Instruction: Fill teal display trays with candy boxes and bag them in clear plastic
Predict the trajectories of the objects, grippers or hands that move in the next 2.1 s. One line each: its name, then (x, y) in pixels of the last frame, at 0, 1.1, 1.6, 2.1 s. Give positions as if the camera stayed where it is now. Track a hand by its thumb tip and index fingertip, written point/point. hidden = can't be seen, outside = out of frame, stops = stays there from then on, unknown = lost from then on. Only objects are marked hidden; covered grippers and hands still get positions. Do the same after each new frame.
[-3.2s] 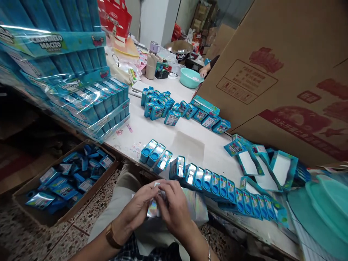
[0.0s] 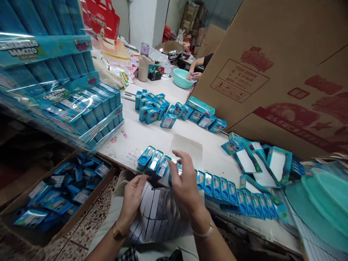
sheet of shiny stickers: (160, 214) (167, 221) (162, 216) (154, 233)
left hand: (147, 175)/(149, 178) (170, 203)/(166, 211) (164, 194)/(159, 203) (125, 201)/(149, 183)
right hand: (169, 165)/(168, 155) (176, 209)/(170, 202) (175, 211)/(166, 210) (151, 173)/(152, 179)

